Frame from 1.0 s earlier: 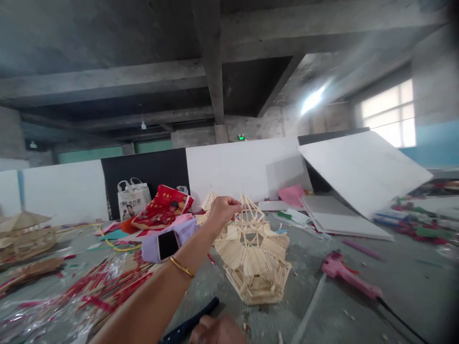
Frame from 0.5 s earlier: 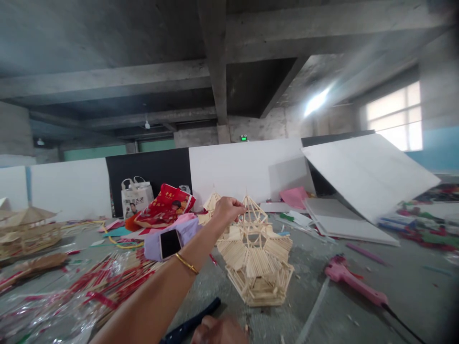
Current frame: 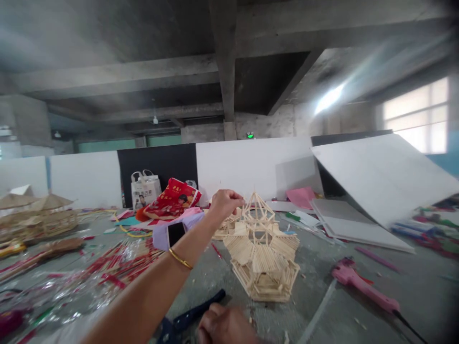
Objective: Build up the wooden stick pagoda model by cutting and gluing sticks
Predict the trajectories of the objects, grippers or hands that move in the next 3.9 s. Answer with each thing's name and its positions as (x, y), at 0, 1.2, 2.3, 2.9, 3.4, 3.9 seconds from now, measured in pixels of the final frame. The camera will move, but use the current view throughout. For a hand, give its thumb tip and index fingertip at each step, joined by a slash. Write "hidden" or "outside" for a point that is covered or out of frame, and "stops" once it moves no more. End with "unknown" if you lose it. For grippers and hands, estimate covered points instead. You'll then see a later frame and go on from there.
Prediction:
short wooden stick: hidden (166, 268) (185, 292) (186, 294) (186, 293) (184, 299)
left hand: (242, 204)/(240, 204) (169, 267)/(167, 271) (189, 288)/(188, 291) (190, 290)/(189, 289) (188, 290)/(188, 288) (188, 292)/(187, 291)

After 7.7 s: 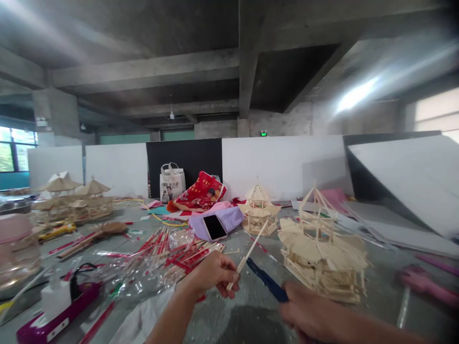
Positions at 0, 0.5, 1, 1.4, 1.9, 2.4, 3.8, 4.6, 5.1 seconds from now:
dark blue cutting pliers: (276, 289) (274, 287) (272, 286) (270, 284) (270, 284) (262, 284) (242, 320) (239, 301) (239, 301)
long wooden stick: (250, 252) (249, 254) (254, 252) (252, 250) (252, 250) (281, 273) stops
short wooden stick: (237, 273) (235, 274) (238, 274) (236, 274) (235, 273) (229, 276) hidden (286, 221) hidden
left hand: (240, 279)/(238, 281) (239, 279)/(238, 281) (237, 283)/(237, 284) (236, 281)/(235, 285) (235, 280)/(234, 286) (226, 283)/(228, 287) (217, 271)/(216, 271) (292, 215)/(286, 221) (325, 200)/(313, 204)

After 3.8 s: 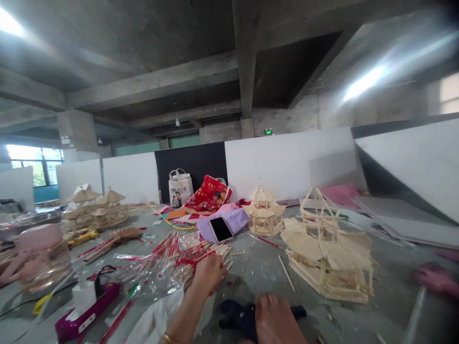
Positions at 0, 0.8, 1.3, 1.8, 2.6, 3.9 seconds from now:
dark blue cutting pliers: (250, 317) (246, 299) stops
left hand: (223, 271)/(223, 271) (289, 214)/(284, 220) (324, 198)/(313, 202) (319, 201)/(311, 202) stops
right hand: (242, 341)/(257, 311) (274, 310)/(281, 312) (273, 315)/(278, 313) (276, 315)/(279, 314) (278, 315)/(280, 313) (279, 314)/(281, 311)

